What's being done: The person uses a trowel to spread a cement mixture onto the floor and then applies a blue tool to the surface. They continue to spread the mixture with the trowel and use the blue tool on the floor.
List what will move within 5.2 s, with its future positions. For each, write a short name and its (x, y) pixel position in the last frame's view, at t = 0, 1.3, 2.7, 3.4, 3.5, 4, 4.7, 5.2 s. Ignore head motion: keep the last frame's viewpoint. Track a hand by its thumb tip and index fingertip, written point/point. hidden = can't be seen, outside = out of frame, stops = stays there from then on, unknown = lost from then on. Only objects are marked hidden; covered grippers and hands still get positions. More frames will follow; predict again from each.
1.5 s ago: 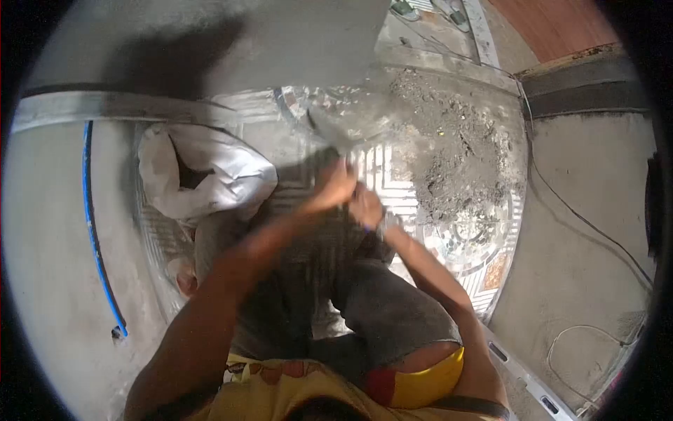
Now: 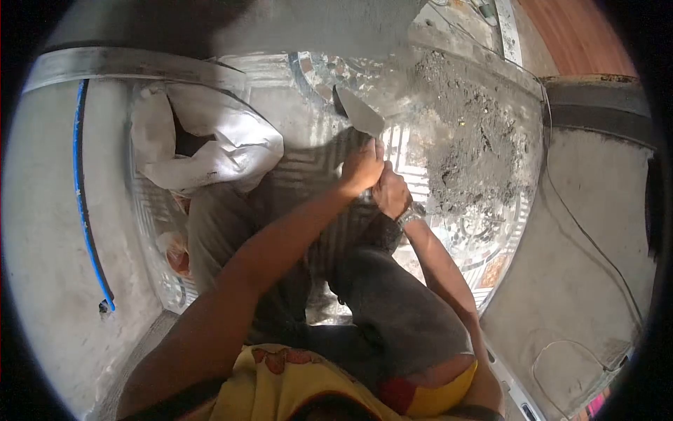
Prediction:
metal trowel with blue handle: (373, 135) (371, 164) (370, 118) (365, 143) (369, 147) (358, 128) (357, 124) (343, 129)
left hand: (382, 153)/(377, 154) (378, 187)/(377, 175) (397, 146)/(398, 127) (378, 184)/(387, 169) (375, 186)/(375, 181) (357, 142)/(363, 150) (354, 139)/(361, 150) (344, 141)/(351, 148)
right hand: (375, 185)/(383, 173) (398, 202)/(394, 178) (395, 161)/(399, 158) (378, 181)/(374, 174) (377, 182)/(376, 170) (365, 184)/(369, 154) (360, 183)/(366, 153) (358, 176)/(360, 147)

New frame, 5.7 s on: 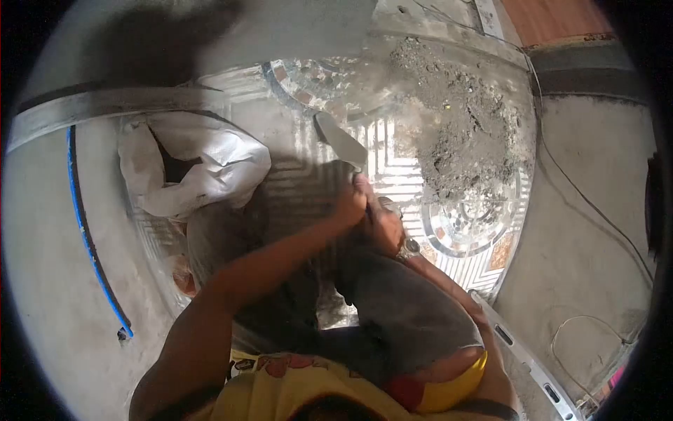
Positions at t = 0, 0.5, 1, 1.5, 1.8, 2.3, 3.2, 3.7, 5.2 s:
metal trowel with blue handle: (356, 164) (373, 155) (378, 143) (358, 153) (358, 146) (365, 141) (366, 124) (368, 127) (356, 137)
left hand: (368, 174)/(366, 167) (375, 170)/(372, 160) (382, 162)/(377, 155) (372, 162)/(365, 151) (368, 154)/(360, 145) (372, 154)/(363, 146) (368, 139)/(364, 134) (373, 147)/(366, 138) (367, 156)/(358, 146)
right hand: (370, 200)/(375, 174) (378, 200)/(382, 171) (383, 198)/(389, 167) (373, 197)/(377, 166) (365, 187)/(373, 157) (365, 185)/(374, 161) (361, 169)/(369, 153) (358, 175)/(372, 154) (359, 176)/(366, 166)

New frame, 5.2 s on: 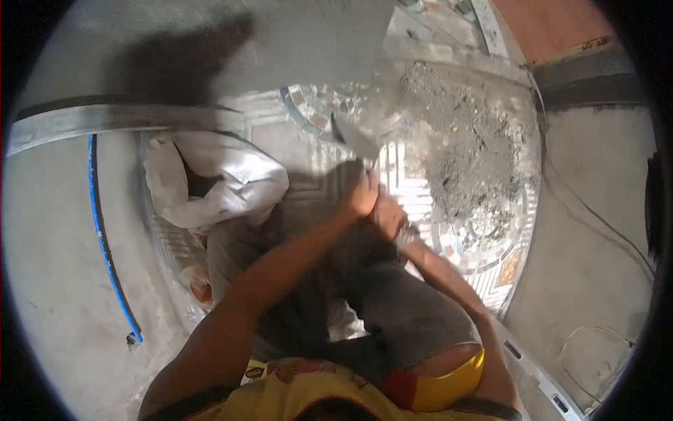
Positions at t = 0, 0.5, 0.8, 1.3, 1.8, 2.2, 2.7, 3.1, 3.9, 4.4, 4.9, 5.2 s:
metal trowel with blue handle: (369, 160) (369, 162) (364, 148) (356, 134) (350, 148) (359, 138) (346, 145) (348, 131) (350, 131) (350, 131) (338, 136) (345, 144)
left hand: (379, 177)/(370, 168) (375, 174)/(369, 167) (370, 157)/(365, 157) (363, 150)/(357, 153) (361, 153)/(354, 150) (364, 154)/(360, 161) (355, 147)/(348, 144) (356, 141)/(346, 149) (356, 146)/(349, 149) (358, 143)/(350, 145) (347, 142)/(341, 147) (348, 151)/(340, 151)
right hand: (371, 196)/(378, 187) (372, 197)/(379, 185) (365, 192)/(370, 178) (359, 181)/(363, 168) (352, 181)/(361, 167) (355, 185)/(360, 169) (343, 177)/(350, 169) (345, 176)/(350, 165) (345, 178)/(352, 164) (347, 177)/(356, 161) (342, 176)/(351, 168) (336, 183)/(349, 162)

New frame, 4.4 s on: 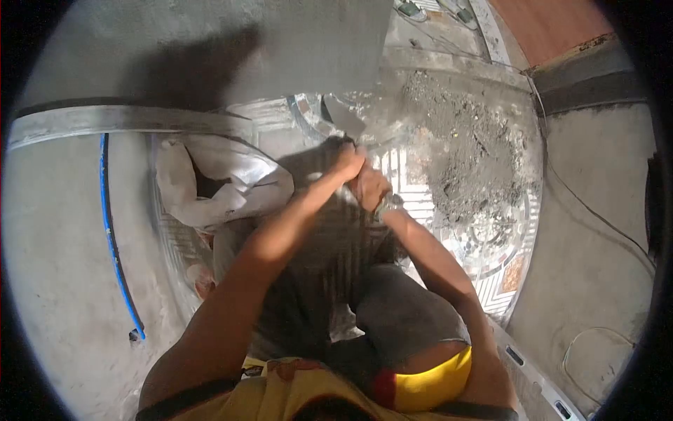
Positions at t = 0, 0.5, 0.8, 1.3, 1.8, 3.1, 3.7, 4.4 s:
metal trowel with blue handle: (353, 138) (342, 143) (348, 150) (364, 145) (379, 143) (321, 112) (458, 160) (403, 127)
left hand: (360, 149)/(353, 151) (350, 149)/(345, 154) (351, 157)/(344, 158) (361, 155)/(353, 156) (380, 149)/(374, 149) (367, 234)/(363, 225) (362, 222)/(363, 218) (358, 222)/(358, 218)
right hand: (350, 182)/(359, 167) (345, 181)/(353, 173) (339, 188)/(352, 168) (342, 184)/(353, 175) (364, 176)/(371, 172) (352, 128)/(355, 124) (463, 180)/(464, 164) (420, 149)/(425, 138)

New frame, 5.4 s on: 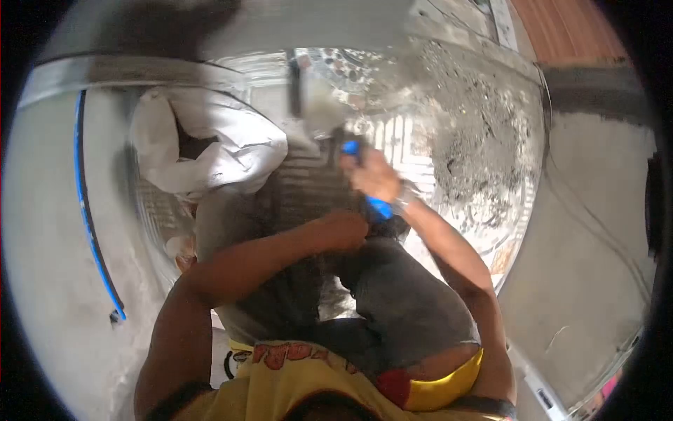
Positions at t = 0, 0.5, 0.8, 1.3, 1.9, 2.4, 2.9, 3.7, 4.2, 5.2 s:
metal trowel with blue handle: (345, 142) (348, 177) (406, 138) (402, 145) (374, 124) (379, 113) (371, 104) stops
left hand: (358, 243)/(350, 238) (347, 258)/(346, 252) (351, 248)/(352, 242) (376, 209)/(384, 195) (374, 119)/(381, 137) (381, 101)/(385, 116) (378, 97)/(377, 110) (379, 92)/(376, 103) (381, 96)/(378, 108) (383, 104)/(380, 116)
right hand: (353, 161)/(354, 154) (359, 179)/(362, 176) (392, 153)/(393, 147) (404, 152)/(401, 158) (376, 140)/(376, 131) (384, 131)/(381, 120) (374, 119)/(369, 115) (371, 117)/(367, 114) (372, 116)/(364, 114) (370, 122)/(367, 117)

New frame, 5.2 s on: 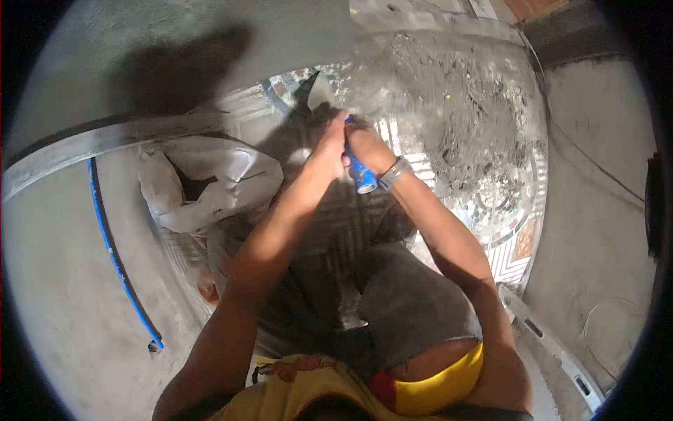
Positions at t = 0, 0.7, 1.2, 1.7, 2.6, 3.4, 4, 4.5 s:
metal trowel with blue handle: (341, 118) (339, 117) (352, 113) (352, 111) (356, 107) (345, 124) (356, 123) (362, 114)
left hand: (351, 113)/(353, 125) (345, 109)/(346, 125) (353, 106)/(358, 119) (357, 104)/(358, 117) (354, 98)/(363, 112) (353, 116)/(367, 130) (361, 114)/(374, 126) (360, 104)/(375, 119)
right hand: (343, 134)/(342, 130) (346, 124)/(338, 125) (356, 119)/(353, 121) (357, 125)/(355, 123) (358, 126)/(357, 118) (363, 134)/(361, 126) (363, 128)/(365, 122) (370, 131)/(368, 121)

